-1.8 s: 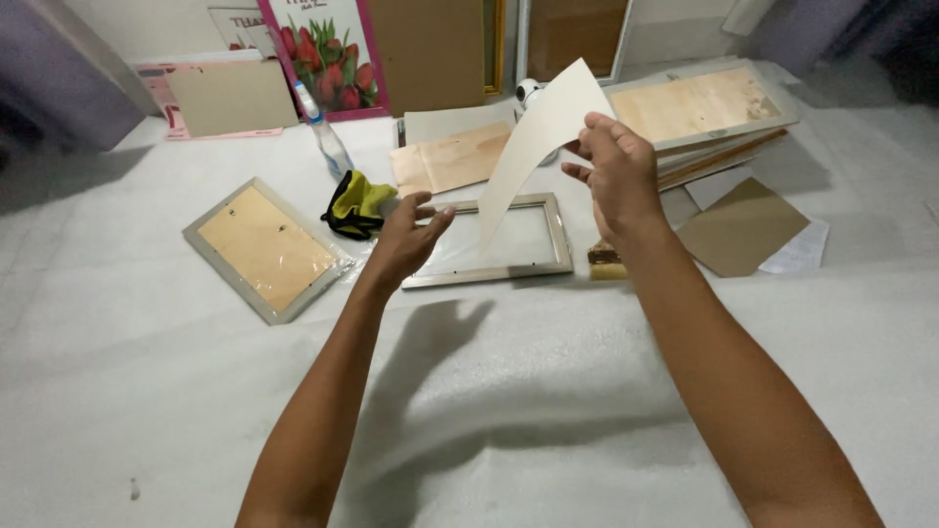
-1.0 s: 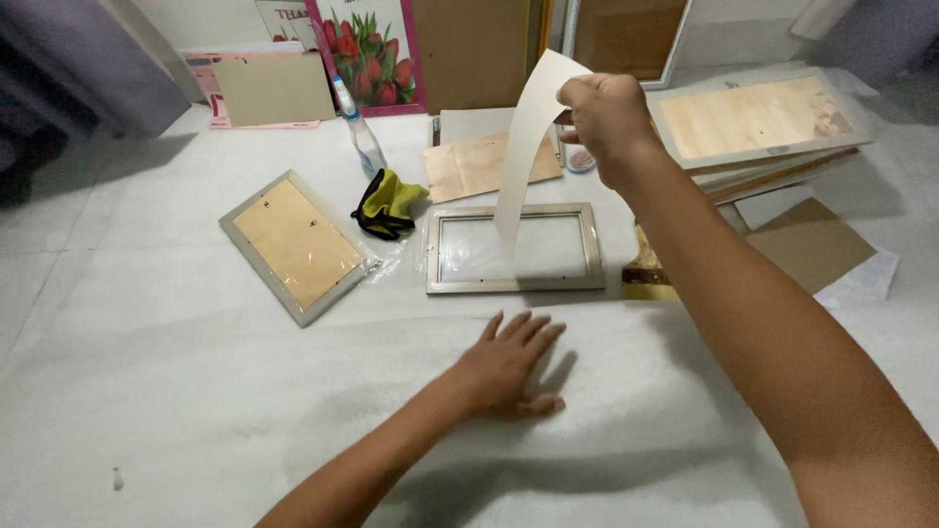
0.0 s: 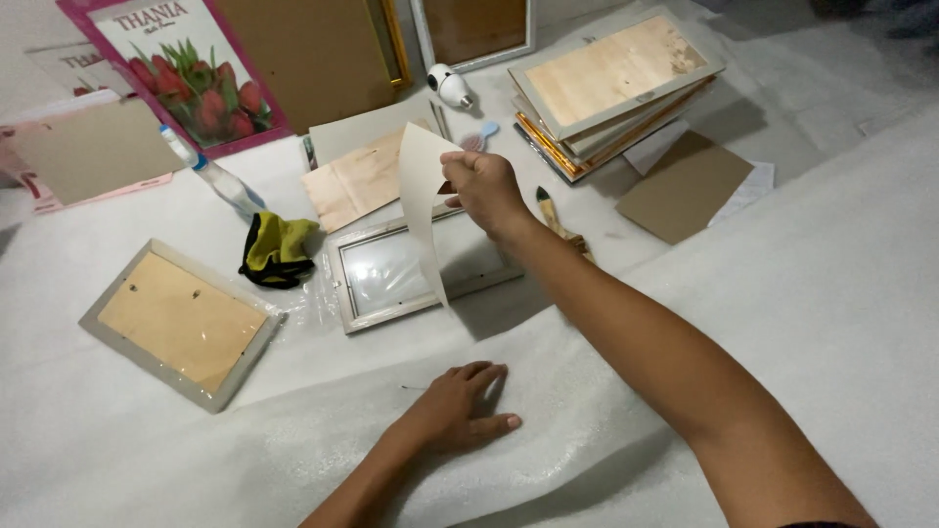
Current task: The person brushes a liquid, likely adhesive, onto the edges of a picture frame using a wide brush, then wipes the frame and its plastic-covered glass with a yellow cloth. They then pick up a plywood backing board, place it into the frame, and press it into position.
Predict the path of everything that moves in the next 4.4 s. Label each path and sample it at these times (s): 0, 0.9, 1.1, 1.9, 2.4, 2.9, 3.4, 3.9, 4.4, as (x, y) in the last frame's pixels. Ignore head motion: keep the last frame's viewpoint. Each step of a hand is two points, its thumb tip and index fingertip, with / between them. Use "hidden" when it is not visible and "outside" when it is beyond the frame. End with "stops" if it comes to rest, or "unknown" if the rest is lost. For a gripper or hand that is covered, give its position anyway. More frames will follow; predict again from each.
grey-white cardboard sheet: (423, 202) (413, 198) (398, 196) (410, 260) (406, 268) (412, 275) stops
white foam sheet: (536, 433) (461, 439) stops
left hand: (518, 424)/(505, 370) (361, 252)/(363, 277) (356, 251)/(365, 279) (344, 287)/(339, 281) (368, 300)/(353, 267) (384, 324)/(371, 285) (380, 324)/(371, 286) (381, 321)/(370, 287) (375, 309)/(364, 284)
right hand: (448, 172)/(440, 162) (471, 172)/(465, 163) (466, 174)/(458, 166) (466, 267)/(490, 235) (457, 282)/(470, 254) (466, 303)/(472, 272) stops

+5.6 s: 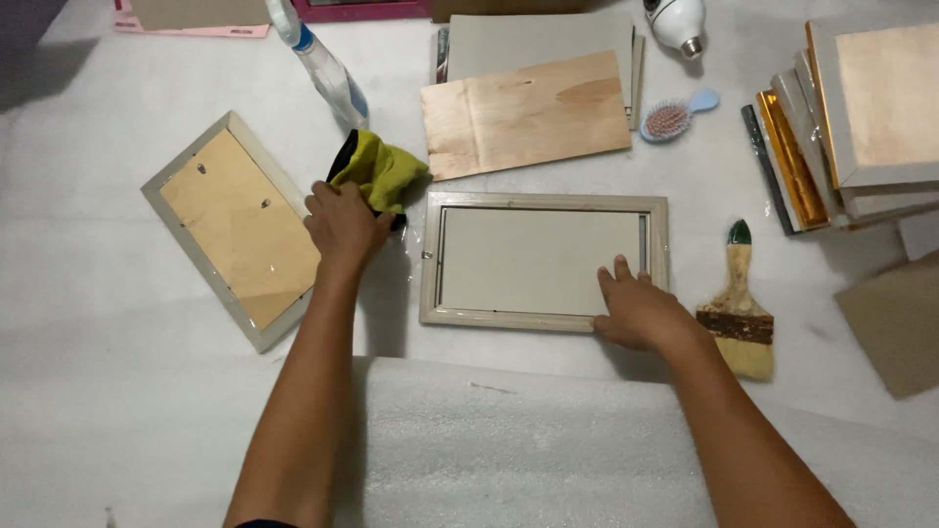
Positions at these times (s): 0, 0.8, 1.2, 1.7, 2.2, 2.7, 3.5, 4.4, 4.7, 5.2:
yellow cloth with black trim: (377, 175) (359, 147) stops
clear plastic film: (384, 257) (361, 245) (364, 259) (525, 273) (545, 241) (543, 251) stops
left hand: (389, 215)/(355, 198) (292, 244)/(238, 250) (291, 256)/(277, 258) (585, 270)/(586, 243) (484, 222)/(480, 209) (432, 251)/(428, 247) (441, 267)/(443, 248) (438, 278)/(439, 242) (439, 274)/(443, 240) (452, 270)/(433, 231)
right hand: (600, 322)/(605, 275) (601, 318)/(608, 275) (602, 322)/(609, 276) (596, 274)/(611, 238) (591, 250)/(633, 226) (644, 281)/(653, 273) (637, 272)/(679, 254) (590, 317)/(595, 255) (583, 318)/(586, 253) (598, 317)/(610, 266)

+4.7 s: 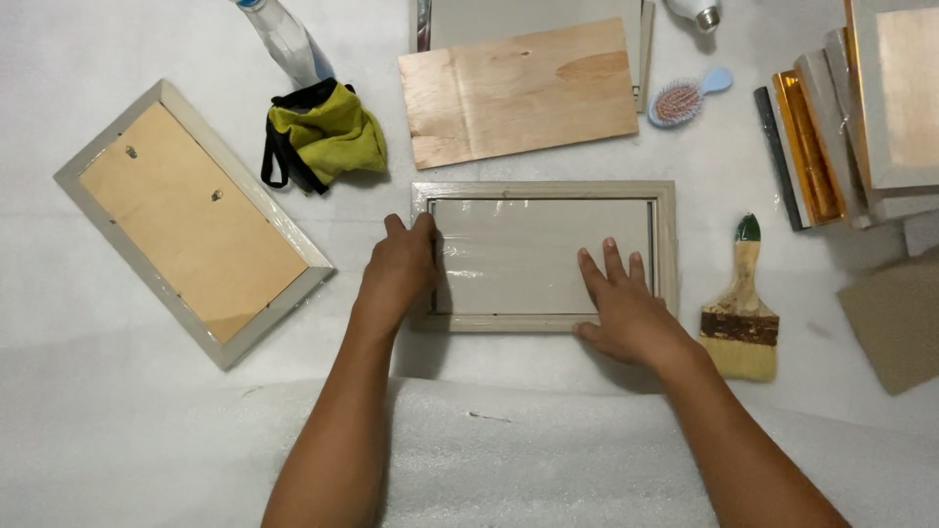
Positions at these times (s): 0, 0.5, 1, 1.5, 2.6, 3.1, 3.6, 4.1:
plywood backing board: (519, 94) (519, 94) (519, 94) (519, 94) (518, 70) (500, 175) (559, 296) (494, 207)
clear plastic film: (536, 257) (536, 256) (538, 255) (539, 252) (548, 247) (564, 283) stops
left hand: (425, 279)/(428, 239) (439, 274)/(418, 230) (442, 275)/(419, 228) (442, 227)/(393, 200) (444, 97)/(412, 99) (346, 228)/(354, 216) (387, 372)/(411, 377) (327, 274)/(330, 239)
right hand: (581, 326)/(584, 253) (597, 325)/(609, 267) (586, 328)/(593, 266) (589, 323)/(597, 265) (587, 322)/(597, 258) (685, 250)/(692, 206) (694, 214)/(689, 162) (663, 249)/(676, 210)

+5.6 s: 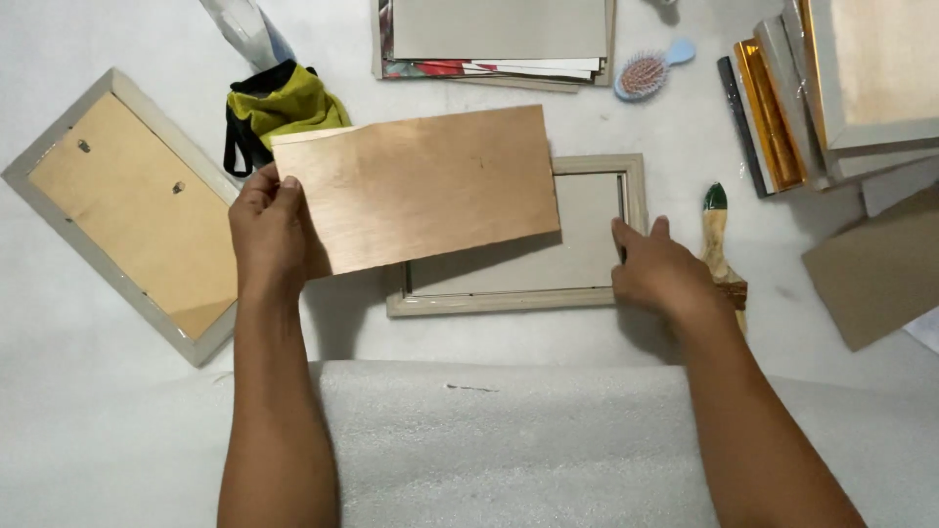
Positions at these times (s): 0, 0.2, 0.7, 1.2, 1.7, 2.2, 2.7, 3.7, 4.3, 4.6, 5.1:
plywood backing board: (421, 188) (402, 155) (390, 142) (385, 161) (428, 231) (428, 236) (457, 244) (493, 244) (508, 244) stops
left hand: (287, 185)/(289, 166) (262, 180)/(260, 164) (252, 181)/(248, 167) (248, 188)/(246, 172) (317, 201)/(321, 186) (317, 216)/(320, 205) (377, 240)/(338, 227) (385, 239)/(379, 227) (392, 238)/(383, 222) (390, 236)/(387, 223) (397, 242)/(396, 215)
right hand: (620, 275)/(618, 226) (626, 285)/(627, 232) (606, 286)/(630, 235) (598, 256)/(652, 221) (598, 258)/(649, 222) (598, 256)/(649, 222) (599, 256)/(652, 220) (606, 266)/(651, 221) (612, 271)/(654, 223) stops

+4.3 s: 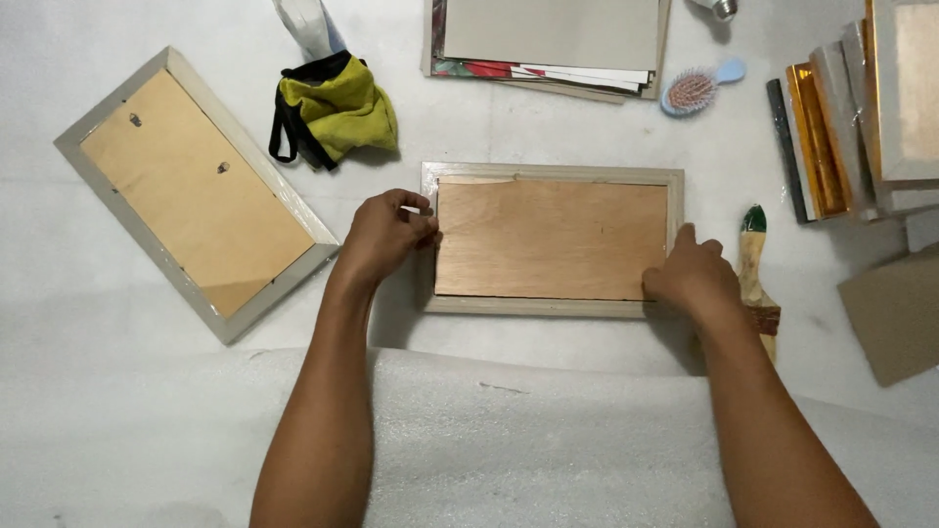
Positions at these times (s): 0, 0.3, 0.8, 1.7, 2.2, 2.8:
plywood backing board: (552, 241) (555, 239) (554, 236) (561, 240) (552, 245) (514, 248)
left hand: (438, 226)/(428, 210) (436, 223)/(432, 211) (441, 230)/(440, 204) (432, 247)/(449, 209) (437, 254)/(426, 225) (435, 249)/(422, 217)
right hand: (648, 277)/(692, 233) (650, 275)/(694, 233) (653, 273)/(694, 231) (657, 278)/(701, 233) (635, 280)/(671, 232) (483, 303)/(534, 251)

